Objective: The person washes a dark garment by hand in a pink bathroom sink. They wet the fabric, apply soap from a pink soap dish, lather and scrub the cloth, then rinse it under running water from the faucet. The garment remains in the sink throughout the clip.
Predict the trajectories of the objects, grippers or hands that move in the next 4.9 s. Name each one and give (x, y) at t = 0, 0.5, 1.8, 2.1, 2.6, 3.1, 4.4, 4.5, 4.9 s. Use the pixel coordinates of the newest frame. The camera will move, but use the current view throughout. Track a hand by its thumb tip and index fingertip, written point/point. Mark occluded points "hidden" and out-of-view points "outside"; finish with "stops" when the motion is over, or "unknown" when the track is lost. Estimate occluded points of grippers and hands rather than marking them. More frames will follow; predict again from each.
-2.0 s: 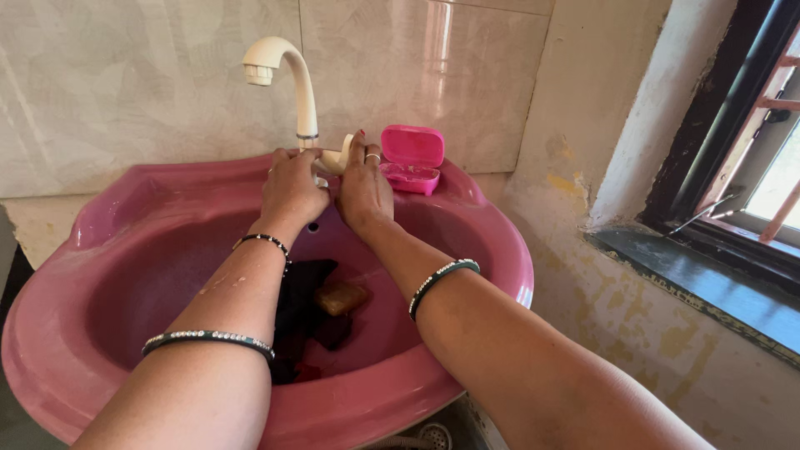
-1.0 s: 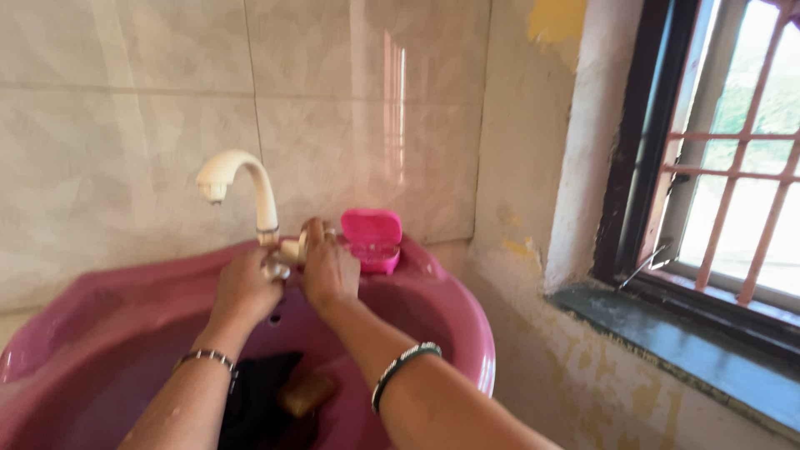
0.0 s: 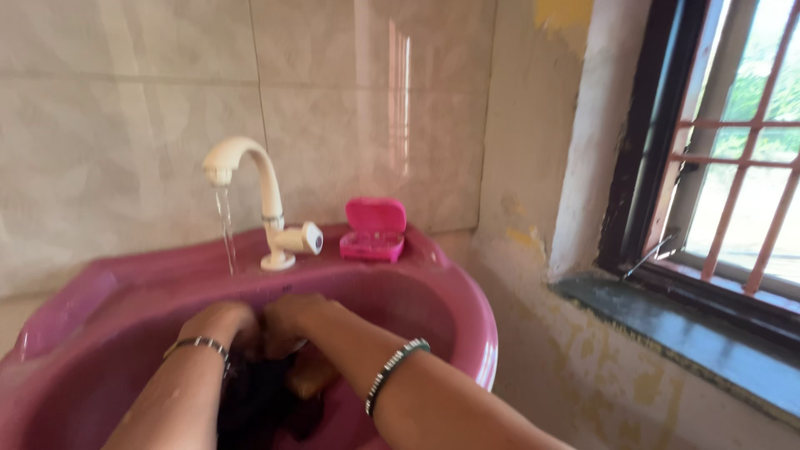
dark maroon and black garment: (262, 400) (262, 395) (241, 316) (228, 267) (299, 332) (299, 332) (255, 356) (254, 323) (286, 251)
yellow-brown soap bar: (310, 374) hidden (267, 240) (285, 234) (318, 221) hidden (267, 255) (279, 235) (336, 194)
pink soap dish with hinged lid: (374, 233) (374, 233) (374, 233) (374, 233) (374, 233) (383, 218) stops
white faucet handle: (309, 239) (309, 239) (309, 239) (309, 239) (315, 224) (320, 211) (305, 218) stops
left hand: (257, 359)/(244, 355) (268, 348)/(259, 349) (227, 237)/(219, 246) (153, 211)/(161, 221) (296, 239)/(313, 206) (315, 220)/(320, 218) (258, 293)/(262, 283) (248, 249)/(261, 256) (251, 200)/(284, 209)
right hand: (278, 353)/(272, 335) (291, 397)/(290, 331) (234, 264)/(237, 250) (238, 333)/(235, 340) (313, 231)/(322, 207) (317, 241)/(333, 225) (251, 278)/(255, 266) (249, 251)/(260, 239) (298, 181)/(306, 187)

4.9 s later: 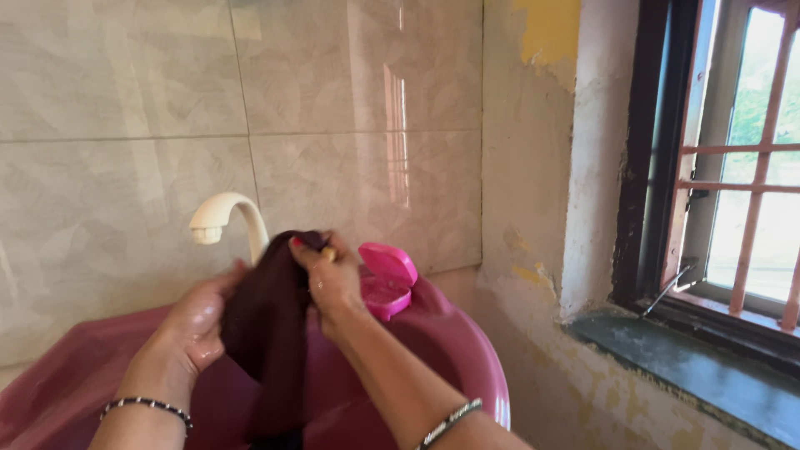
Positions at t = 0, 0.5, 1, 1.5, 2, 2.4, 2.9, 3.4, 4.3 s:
dark maroon and black garment: (271, 325) (247, 365) (217, 371) (198, 386) (202, 392) (196, 386) (269, 364) (274, 360) (232, 384)
yellow-brown soap bar: (329, 255) (307, 265) (270, 277) (228, 291) (216, 301) (206, 309) (192, 320) (181, 316) hidden
left hand: (248, 261)/(281, 267) (268, 267)/(289, 263) (235, 266)/(262, 261) (233, 269)/(260, 265) (221, 269)/(251, 265) (228, 270)/(256, 271) (219, 266)/(251, 266) (203, 267)/(234, 267) (220, 248)/(268, 267)
right hand: (293, 241)/(302, 246) (278, 258)/(307, 245) (207, 271)/(221, 271) (202, 285)/(212, 286) (201, 296)/(216, 285) (214, 284)/(226, 279) (181, 321)/(198, 299) (167, 325)/(178, 302) (247, 273)/(262, 267)

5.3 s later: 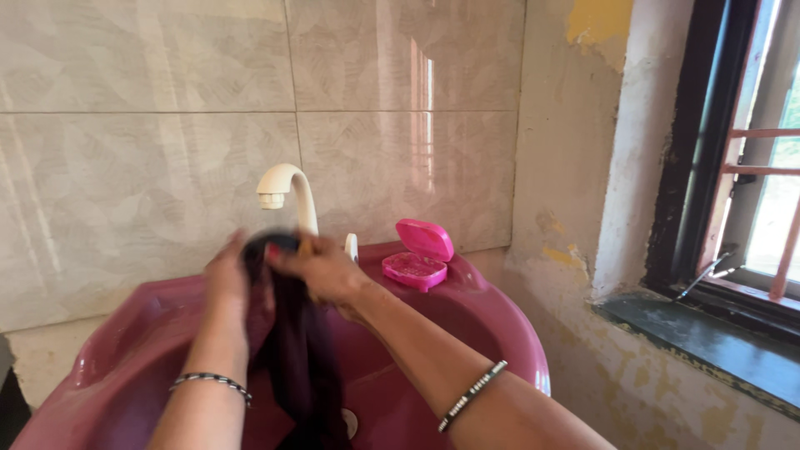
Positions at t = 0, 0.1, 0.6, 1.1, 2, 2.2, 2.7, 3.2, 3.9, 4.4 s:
dark maroon and black garment: (294, 344) (295, 332) (288, 300) (309, 359) (291, 271) (282, 259) (290, 280) (267, 304) (325, 306) (322, 326)
yellow-brown soap bar: (304, 246) (310, 234) hidden hidden hidden hidden hidden (295, 338) (345, 273) (350, 286)
left hand: (232, 236)/(256, 241) (267, 226)/(299, 235) (246, 231)/(262, 239) (287, 235)/(299, 237) (252, 223)/(264, 230) (315, 240)/(301, 250) (244, 234)/(263, 259) (266, 241)/(205, 298) (310, 244)/(296, 304) (281, 288)/(280, 281)
right hand: (270, 254)/(272, 255) (280, 219)/(289, 215) (314, 254)/(279, 271) (333, 233)/(334, 241) (316, 260)/(289, 273) (316, 257)/(288, 268) (329, 267)/(310, 289) (279, 272)/(268, 310) (339, 218)/(331, 230) (327, 235)/(327, 248)

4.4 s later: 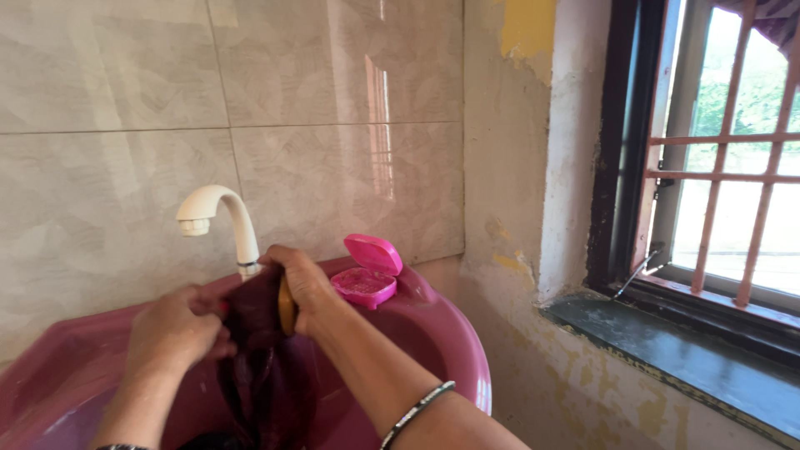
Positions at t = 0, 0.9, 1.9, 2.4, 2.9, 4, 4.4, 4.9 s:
dark maroon and black garment: (260, 350) (214, 382) (245, 335) (249, 354) (252, 354) (253, 411) (233, 429) outside
yellow-brown soap bar: (286, 306) (222, 283) (135, 331) (166, 310) (193, 303) hidden hidden hidden
left hand: (214, 312)/(214, 305) (194, 261)/(234, 266) (158, 280)/(195, 260) (167, 291)/(199, 287) (196, 268)/(217, 271) (266, 263)/(284, 270) (193, 236)/(220, 260) (318, 295)/(320, 292)
right hand: (260, 254)/(260, 268) (210, 276)/(226, 279) (135, 320)/(133, 312) (143, 328)/(144, 299) (164, 302)/(177, 303) (273, 290)/(266, 299) (280, 281)/(258, 287) (330, 289)/(296, 278)

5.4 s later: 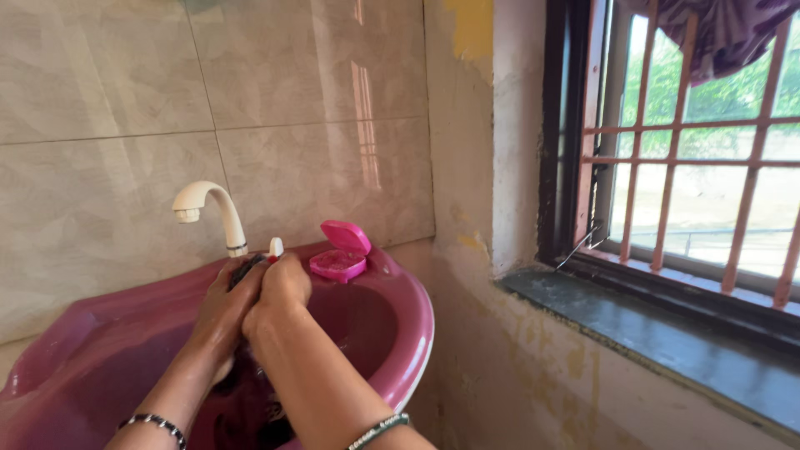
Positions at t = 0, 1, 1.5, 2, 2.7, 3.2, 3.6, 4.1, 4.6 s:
dark maroon and black garment: (248, 369) (260, 297) (253, 282) (259, 284) (270, 299) (261, 305) (271, 299) (256, 307) (244, 291)
left hand: (260, 264)/(263, 265) (227, 233)/(236, 248) (277, 262)/(272, 268) (277, 283)/(273, 286) (269, 270)/(268, 300) (235, 252)/(259, 262) (298, 273)/(290, 274) (246, 249)/(252, 267) (238, 247)/(239, 263)
right hand: (278, 259)/(255, 258) (287, 285)/(260, 282) (295, 287)/(276, 294) (299, 277)/(282, 287) (302, 267)/(284, 278) (288, 281)/(264, 283) (303, 267)/(271, 267) (277, 277)/(249, 272) (285, 286)/(255, 283)

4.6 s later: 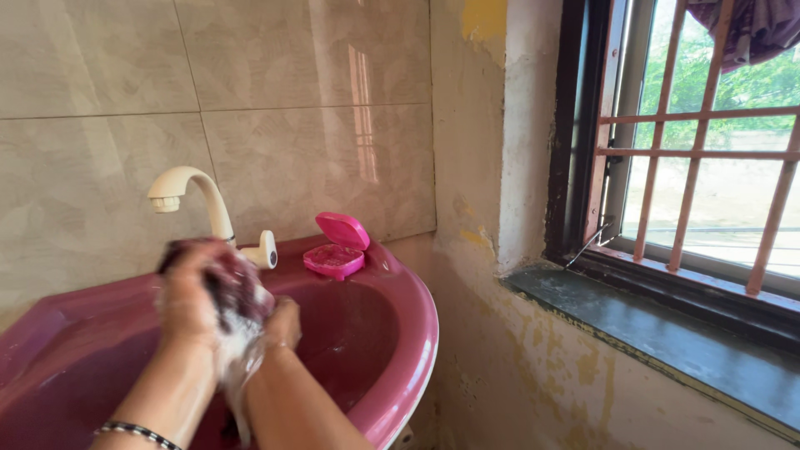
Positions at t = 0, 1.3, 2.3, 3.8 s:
dark maroon and black garment: (229, 294) (228, 287) (219, 312) (238, 324)
left hand: (222, 245)/(222, 262) (249, 285)/(236, 281) (218, 277)/(183, 301) (203, 241)/(216, 253)
right hand: (276, 287)/(242, 284) (270, 297)/(244, 295) (249, 291)/(204, 290) (278, 292)/(239, 287)

